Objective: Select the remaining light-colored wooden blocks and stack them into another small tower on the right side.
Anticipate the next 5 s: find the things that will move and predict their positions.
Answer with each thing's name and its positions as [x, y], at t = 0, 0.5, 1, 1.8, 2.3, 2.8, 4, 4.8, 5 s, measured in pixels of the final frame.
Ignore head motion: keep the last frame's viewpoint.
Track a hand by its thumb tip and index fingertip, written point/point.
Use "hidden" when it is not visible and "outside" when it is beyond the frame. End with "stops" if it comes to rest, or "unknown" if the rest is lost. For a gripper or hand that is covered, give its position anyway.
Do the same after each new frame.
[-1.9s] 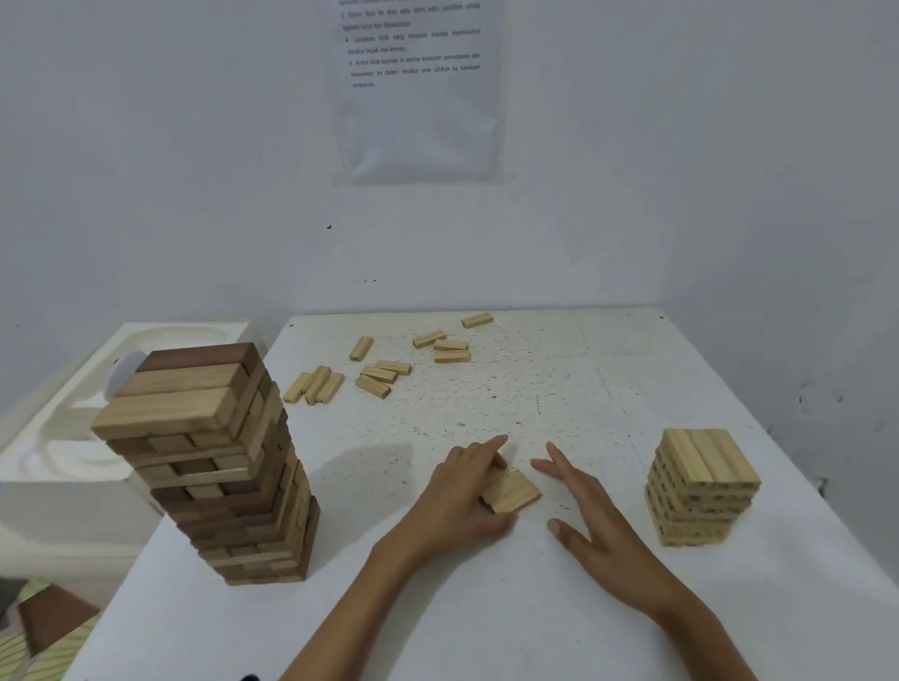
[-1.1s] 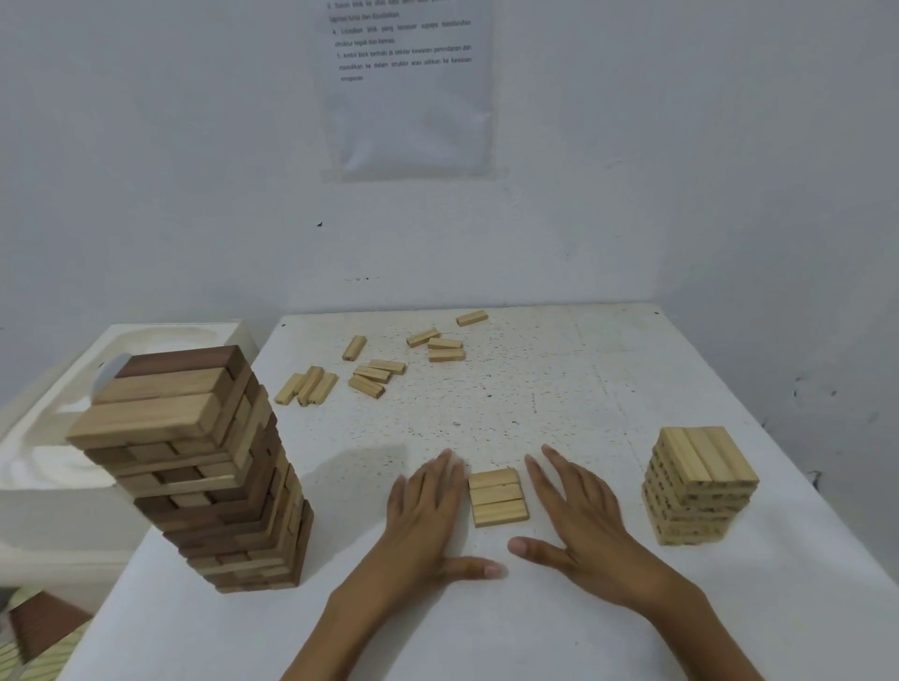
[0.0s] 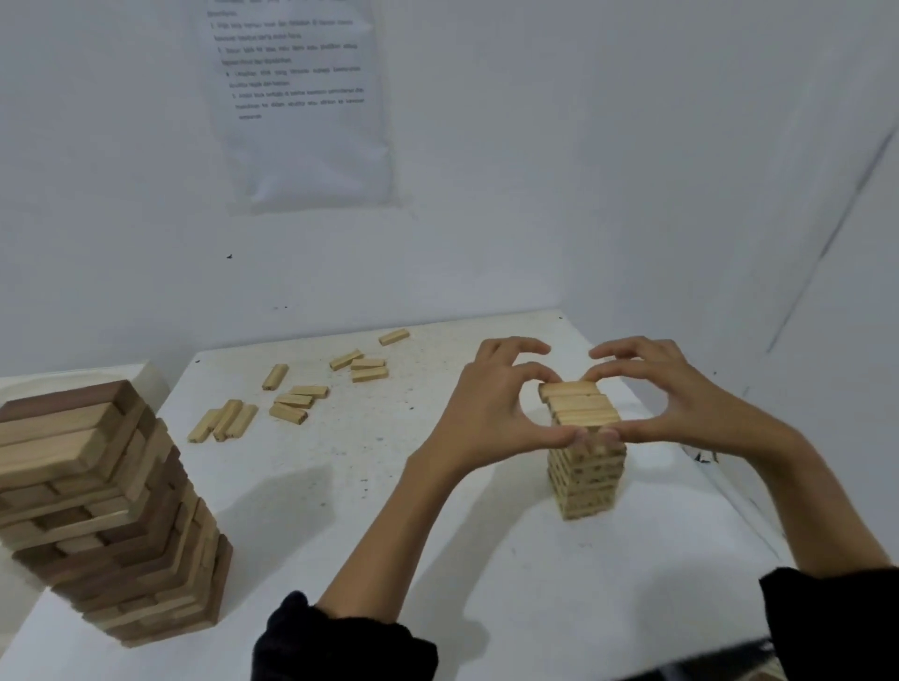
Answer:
row of three light wooden blocks: [579, 404] [592, 422] stops
light wooden block: [288, 413] [288, 413] [288, 413] [288, 413] [288, 413] hidden [356, 425] [374, 523] [383, 512]
light wooden block: [294, 400] [294, 400] [294, 400] [294, 400] [294, 400] [306, 399] [371, 411] [403, 506] [401, 505]
light wooden block: [369, 374] [369, 374] [369, 374] [369, 374] [369, 374] [366, 373] [438, 457] [438, 503] [422, 506]
left hand: [584, 433]/[564, 383] [609, 449]/[581, 401] [546, 379]/[572, 375] [553, 388]/[580, 381] [433, 342]/[445, 331] [327, 409]/[294, 392] [388, 417]/[338, 373] [393, 547]/[369, 465] [408, 534]/[383, 457]
right hand: [604, 441]/[570, 383] [605, 453]/[590, 400] [654, 393]/[602, 377] [643, 387]/[590, 377] [505, 324]/[499, 299] [373, 391]/[375, 360] [430, 463]/[433, 431] [450, 494]/[430, 479] [422, 503]/[411, 479]

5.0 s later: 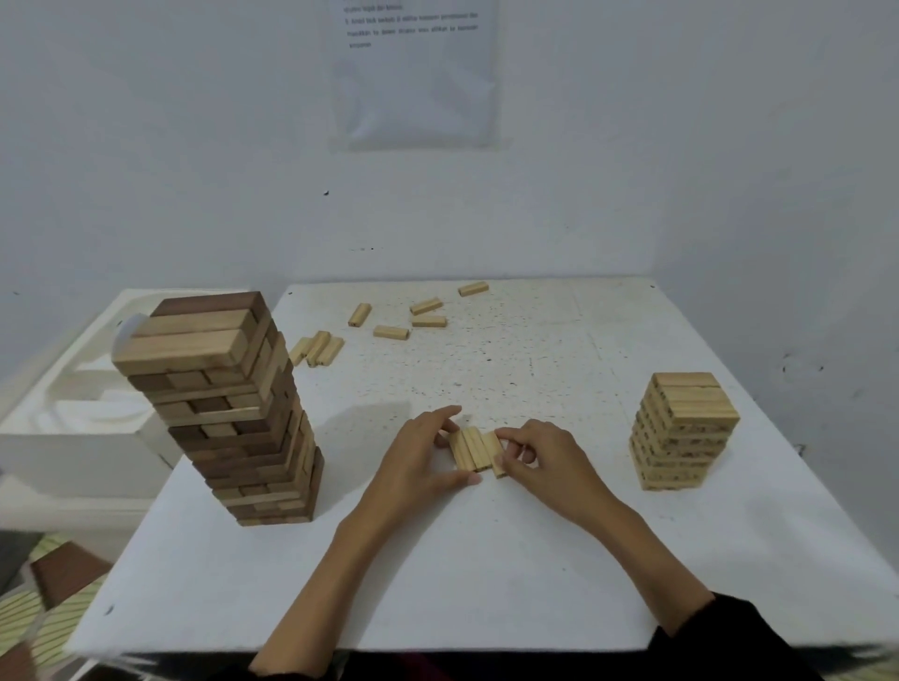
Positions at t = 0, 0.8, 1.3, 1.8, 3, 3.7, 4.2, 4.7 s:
light wooden block: [461, 451] [461, 448] [467, 424] [626, 353] [678, 386] stops
light wooden block: [476, 448] [476, 448] [484, 425] [648, 354] [697, 388] stops
light wooden block: [496, 452] [493, 447] [502, 424] [675, 354] [722, 388] stops
left hand: [482, 475]/[462, 400] [476, 473]/[470, 423] [483, 454]/[484, 403] [654, 383]/[637, 328] [703, 412]/[679, 363] [708, 412]/[684, 362] [710, 413]/[685, 352] [552, 314]/[551, 308]
right hand: [497, 449]/[487, 425] [482, 472]/[471, 420] [492, 449]/[482, 396] [669, 381]/[633, 319] [722, 418]/[678, 364] [730, 419]/[679, 361] [734, 411]/[686, 351] [604, 298]/[602, 276]

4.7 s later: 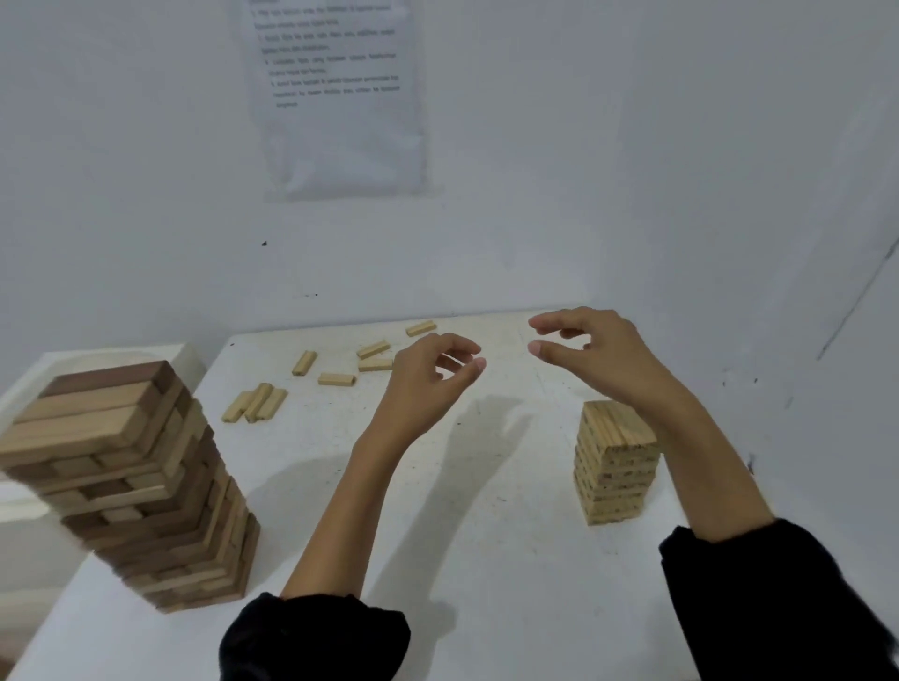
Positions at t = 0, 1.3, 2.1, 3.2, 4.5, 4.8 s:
light wooden block: [336, 379] [330, 367] hidden [397, 488] [425, 495] [440, 487]
light wooden block: [372, 348] [372, 348] [375, 360] [428, 490] [442, 499] [448, 500]
light wooden block: [420, 327] [418, 337] [382, 354] [449, 482] [459, 500] [457, 511]
light wooden block: [375, 364] [359, 364] [337, 365] [318, 373] stops
left hand: [481, 357]/[481, 350] [366, 368]/[358, 363] [339, 373]/[327, 367] [409, 487]/[403, 478] [479, 515]/[425, 449] [454, 520]/[450, 453]
right hand: [527, 339]/[526, 317] [407, 344]/[414, 336] [372, 358]/[374, 348] [430, 488]/[436, 466] [503, 493]/[475, 445] [509, 479]/[481, 453]

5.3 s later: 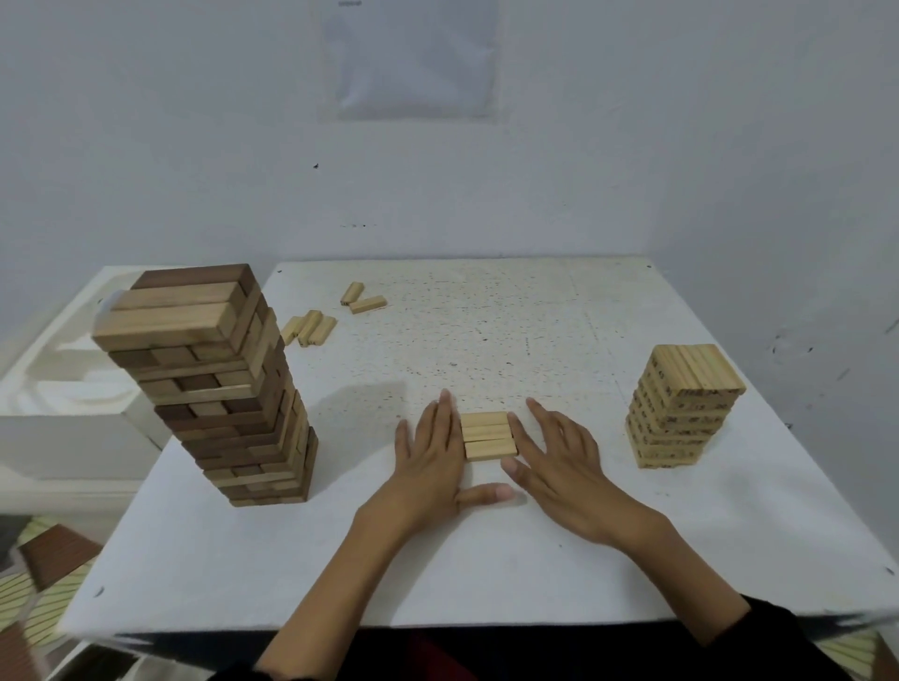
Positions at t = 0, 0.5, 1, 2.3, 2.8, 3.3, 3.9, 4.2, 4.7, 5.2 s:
light wooden block: [485, 420] [485, 419] [525, 362] [713, 345] [708, 345] [694, 345] stops
light wooden block: [486, 434] [487, 433] [530, 379] [724, 359] [718, 361] [703, 359] stops
light wooden block: [490, 449] [490, 449] [531, 396] [735, 375] [726, 377] [713, 376] stops
left hand: [518, 493]/[456, 396] [488, 462]/[474, 397] [522, 407]/[522, 347] [683, 290]/[686, 299] [684, 312]/[717, 329] [667, 299]/[651, 286] [386, 333]/[360, 319] [373, 345]/[344, 326] [363, 335]/[331, 318] [347, 338]/[314, 320]
right hand: [521, 469]/[512, 401] [495, 465]/[489, 403] [542, 418]/[535, 350] [805, 313]/[734, 304] [765, 322]/[698, 316] [736, 289]/[707, 275] [442, 344]/[445, 305] [387, 318]/[394, 281] [367, 311]/[359, 297] [363, 314]/[363, 302]

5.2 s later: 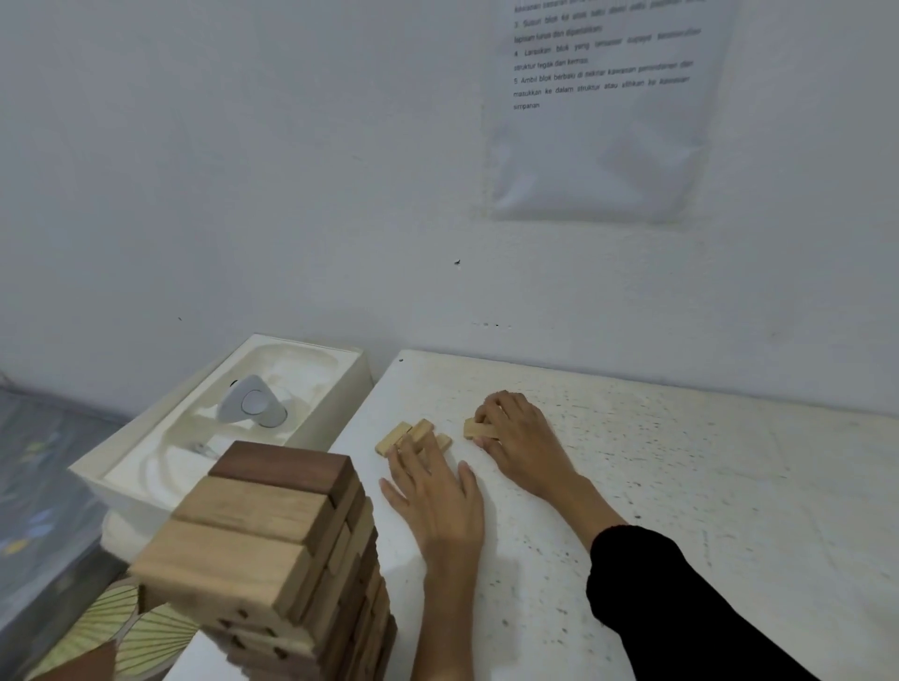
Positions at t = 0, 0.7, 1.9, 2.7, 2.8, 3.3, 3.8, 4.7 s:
light wooden block: [480, 431] [521, 469] outside outside outside outside outside outside
light wooden block: [440, 444] [443, 459] [466, 501] stops
left hand: [456, 464]/[424, 433] [432, 471]/[424, 443] outside/[609, 621] outside/[667, 656] outside/[665, 657] outside/[679, 675] outside outside
right hand: [479, 436]/[481, 420] [512, 485]/[522, 469] outside/[748, 678] outside/[679, 647] outside/[671, 650] outside/[673, 665] outside outside

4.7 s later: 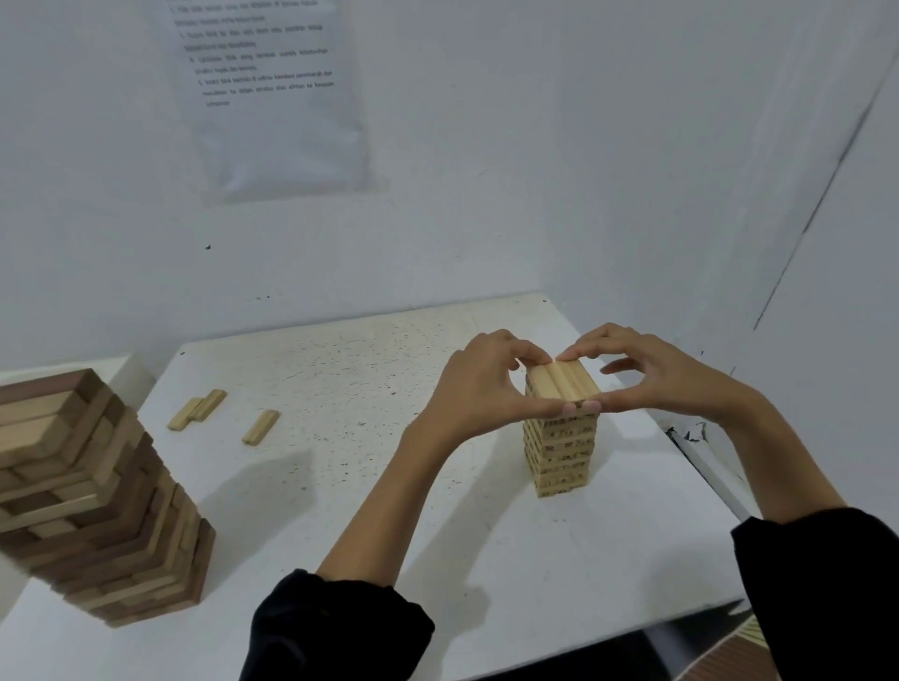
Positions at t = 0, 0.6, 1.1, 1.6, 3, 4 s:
light wooden block: [261, 427] [261, 427] [271, 423] [281, 420] [408, 424] [430, 470]
light wooden block: [208, 404] [208, 404] [208, 404] [207, 397] [378, 441] [362, 511]
light wooden block: [185, 413] [185, 413] [185, 413] [187, 409] [364, 453] [366, 527]
left hand: [576, 404]/[552, 356] [435, 324]/[433, 313] [235, 415]/[245, 382] [215, 428]/[209, 394] [388, 440]/[389, 426] [380, 540]/[389, 491]
right hand: [584, 405]/[554, 360] [493, 323]/[489, 296] [305, 416]/[296, 386] [287, 424]/[292, 408] [405, 436]/[417, 426] [432, 480]/[439, 472]

